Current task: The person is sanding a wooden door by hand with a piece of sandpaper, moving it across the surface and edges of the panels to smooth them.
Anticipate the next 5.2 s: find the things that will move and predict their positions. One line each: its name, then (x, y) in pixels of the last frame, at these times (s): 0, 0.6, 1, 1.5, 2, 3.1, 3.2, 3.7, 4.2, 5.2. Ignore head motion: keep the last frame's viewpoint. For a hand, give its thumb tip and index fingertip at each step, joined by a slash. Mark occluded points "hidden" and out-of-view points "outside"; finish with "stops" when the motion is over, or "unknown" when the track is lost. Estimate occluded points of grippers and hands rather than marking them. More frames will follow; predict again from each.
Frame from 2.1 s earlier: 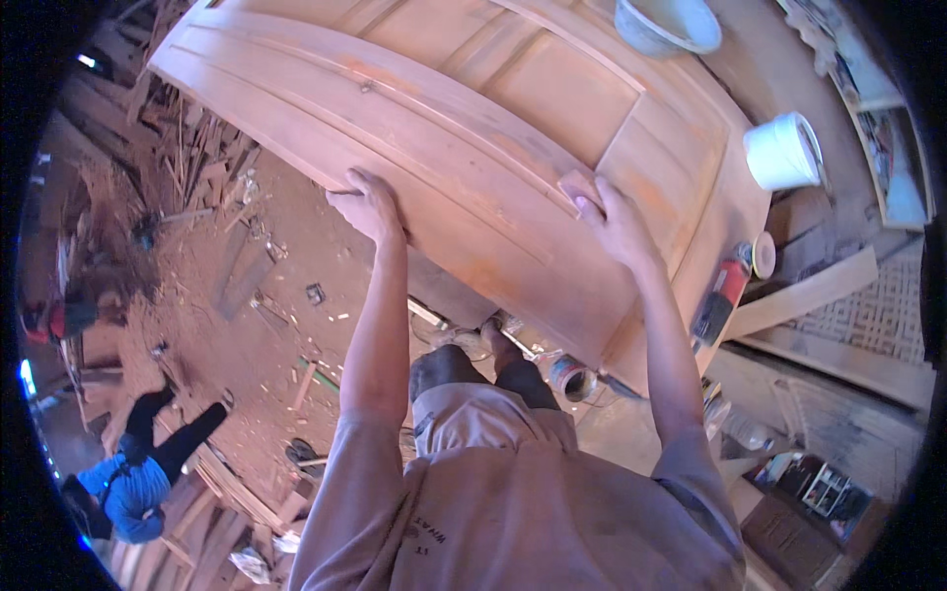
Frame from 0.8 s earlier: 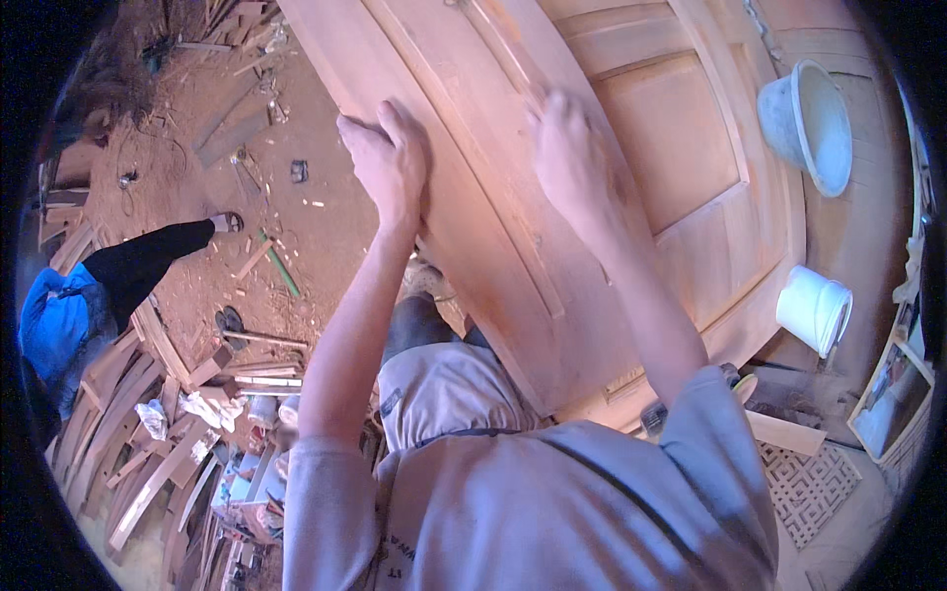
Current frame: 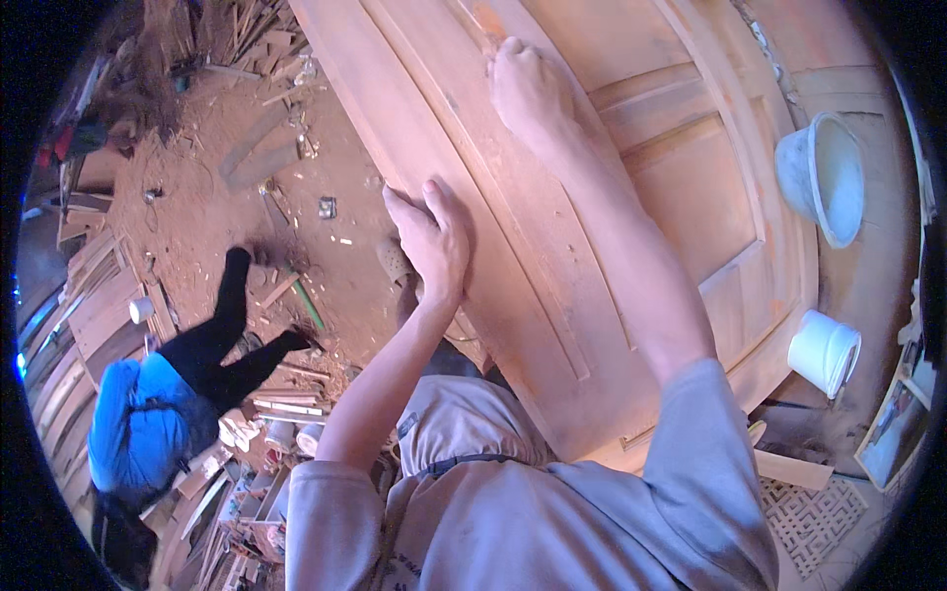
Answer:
small folded piece of brown sandpaper: (497, 49) (523, 87) (568, 161) (618, 267) hidden outside outside (539, 73) outside outside
left hand: (433, 184)/(392, 188) (423, 199)/(387, 198) (432, 187)/(389, 187) (447, 196)/(400, 193) (467, 186)/(419, 181) (410, 97)/(357, 104) (427, 94)/(372, 96) (358, 12)/(316, 24) (364, 16)/(319, 25) outside
right hand: (497, 64)/(520, 68) (513, 103)/(528, 91) (475, 47)/(484, 39) (604, 273)/(624, 261) outside outside outside (527, 79)/(552, 75) outside outside

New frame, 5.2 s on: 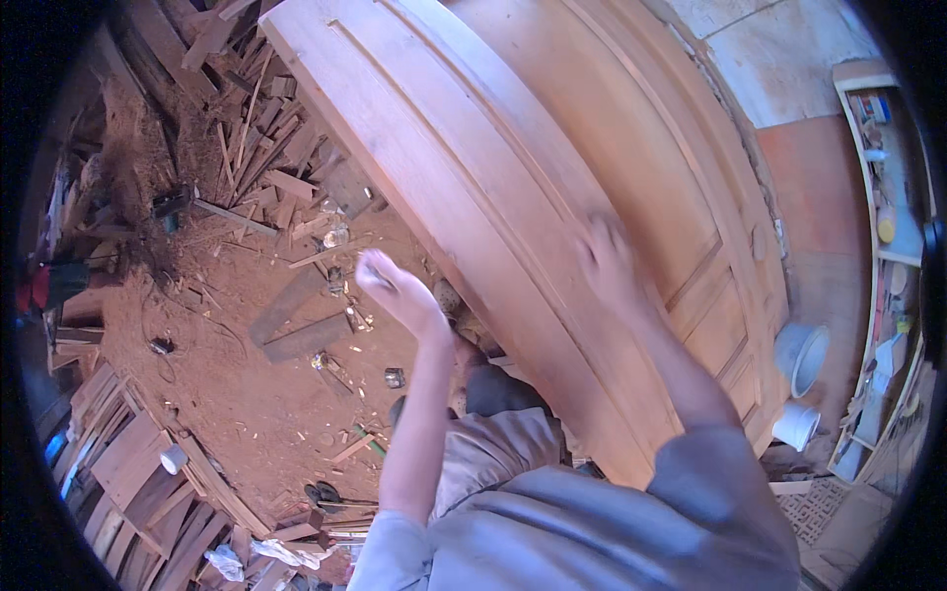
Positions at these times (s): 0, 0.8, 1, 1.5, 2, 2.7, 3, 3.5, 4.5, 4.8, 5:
small folded piece of brown sandpaper: (586, 230) (455, 77) (569, 217) (440, 54) (448, 72) (386, 6) (413, 33) (388, 10) (394, 12) (413, 23) (534, 168)
left hand: (375, 254)/(373, 253) (407, 165)/(357, 181) (387, 141)/(341, 156) (383, 132)/(343, 149) (385, 143)/(344, 166) (388, 140)/(345, 149) (391, 155)/(349, 165) (404, 165)/(355, 172) (393, 152)/(350, 164) (387, 142)/(345, 151) (381, 132)/(343, 147)
right hand: (579, 239)/(588, 221) (463, 88)/(469, 87) (562, 224)/(570, 211) (449, 67)/(453, 66) (453, 81)/(455, 75) (394, 12)/(398, 12) (407, 31)/(415, 29) (394, 15)/(408, 15) (396, 21)/(407, 22) (411, 34)/(421, 33) (533, 183)/(546, 178)

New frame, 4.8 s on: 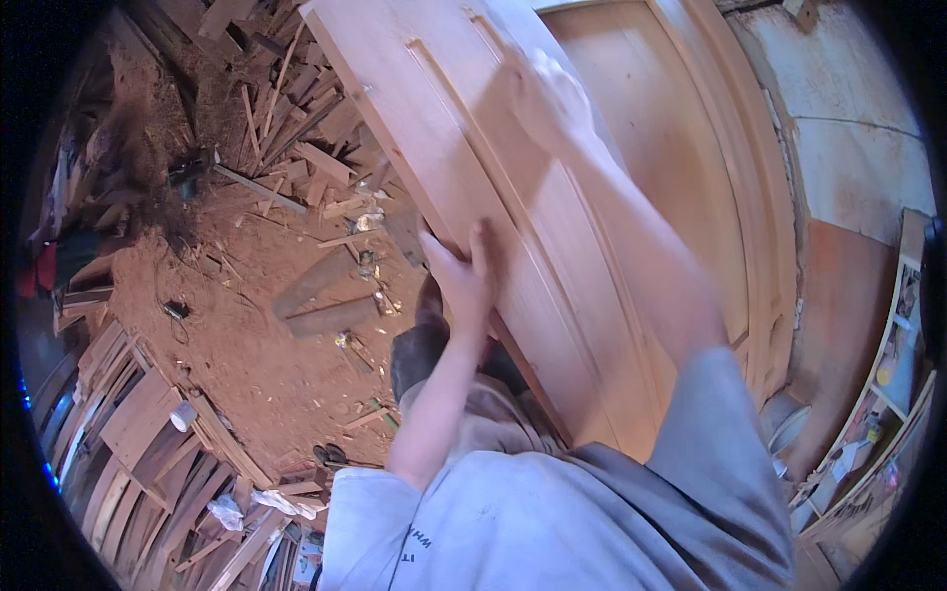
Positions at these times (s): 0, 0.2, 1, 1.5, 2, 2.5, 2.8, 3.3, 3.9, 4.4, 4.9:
small folded piece of brown sandpaper: (516, 62) (614, 268) (642, 362) (629, 307) (522, 65) (538, 108) (485, 33) (504, 21) (654, 374) (493, 34) (499, 121)
left hand: (476, 226)/(420, 216) (472, 218)/(418, 212) (464, 218)/(419, 211) (465, 213)/(422, 206) (476, 216)/(424, 206) (475, 236)/(420, 228) (478, 234)/(423, 221) (480, 226)/(424, 212) (466, 222)/(421, 212) (476, 237)/(426, 224) (452, 206)/(430, 174)
right hand: (514, 80)/(523, 76) (611, 285)/(623, 280) (634, 368)/(648, 365) (623, 315)/(635, 307) (529, 81)/(534, 80) (544, 124)/(543, 119) (492, 49)/(494, 42) (498, 41)/(500, 38) (641, 375)/(658, 370) (496, 47)/(516, 48) (498, 137)/(510, 119)

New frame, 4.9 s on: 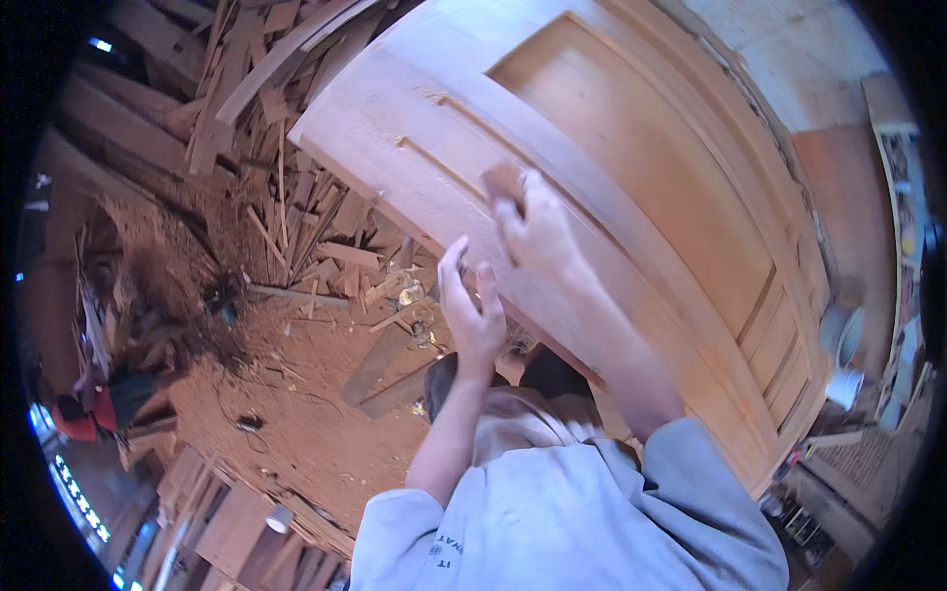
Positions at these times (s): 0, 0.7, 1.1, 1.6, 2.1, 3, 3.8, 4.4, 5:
small folded piece of brown sandpaper: (503, 180) (449, 363) (569, 207) (565, 201) (634, 274) (665, 311) (686, 337) (649, 293) (659, 291)
left hand: (492, 262)/(465, 242) (453, 375)/(468, 349) (564, 239)/(586, 229) (548, 206)/(565, 199) (616, 267)/(628, 264) (649, 303)/(665, 309) (674, 337)/(686, 336) (634, 293)/(652, 298) (647, 295)/(661, 302)
right hand: (507, 194)/(511, 175) (611, 374)/(627, 347) (634, 375)/(656, 366) (640, 386)/(661, 378) (664, 413)/(678, 415) (665, 414)/(681, 414) (663, 412)/(676, 413) (689, 431)/(697, 434) (689, 430)/(699, 433)

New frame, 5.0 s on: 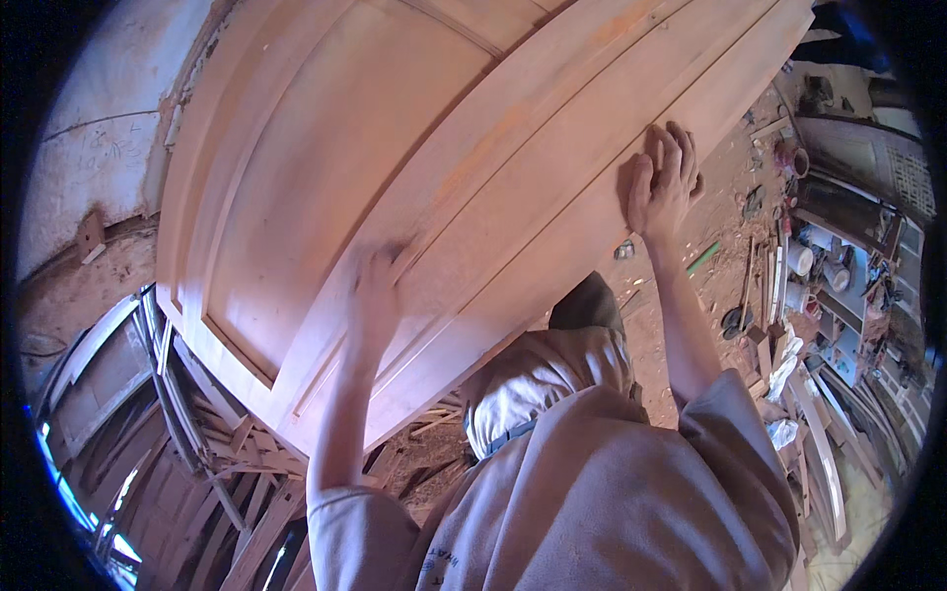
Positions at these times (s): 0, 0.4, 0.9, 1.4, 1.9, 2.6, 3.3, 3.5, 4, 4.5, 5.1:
small folded piece of brown sandpaper: (398, 254) (511, 132) (435, 206) (586, 59) (459, 177) (561, 62) (648, 0) (550, 90) outside (605, 34) outside
left hand: (403, 272)/(412, 246) (514, 159)/(518, 129) (437, 224)/(444, 195) (587, 85)/(590, 58) (468, 186)/(475, 155) (560, 90)/(565, 66) (650, 25)/(647, 2) (561, 103)/(563, 80) outside (614, 54)/(618, 32) outside
right hand: (640, 156)/(656, 127) (632, 169)/(650, 140) (638, 162)/(654, 132) (626, 174)/(646, 145) (677, 131)/(701, 109) (704, 85)/(720, 71) (701, 90)/(715, 75) (735, 79)/(746, 71) (753, 37)/(765, 37) (763, 32)/(774, 31) (764, 21)/(772, 18)

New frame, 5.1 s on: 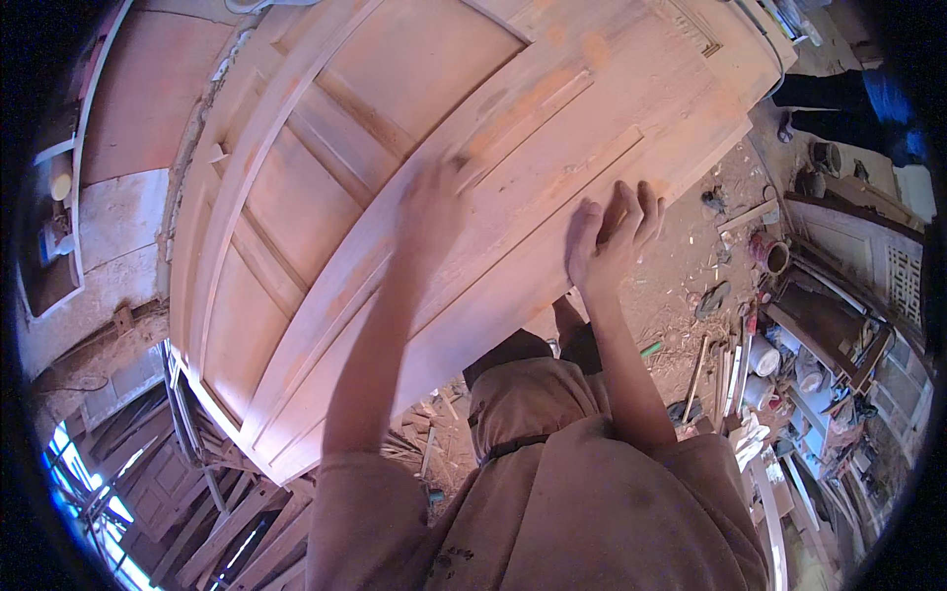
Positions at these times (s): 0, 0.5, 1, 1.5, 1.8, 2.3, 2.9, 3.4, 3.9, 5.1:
small folded piece of brown sandpaper: (459, 165) (463, 175) (454, 190) (542, 102) (511, 133) (525, 120) (564, 86) (526, 116) (416, 231) (360, 298)
left hand: (464, 194)/(471, 167) (464, 195)/(465, 164) (451, 203)/(462, 178) (532, 129)/(531, 108) (514, 146)/(512, 123) (526, 130)/(528, 107) (544, 116)/(537, 86) (525, 130)/(524, 105) (419, 240)/(422, 214) (368, 318)/(369, 294)

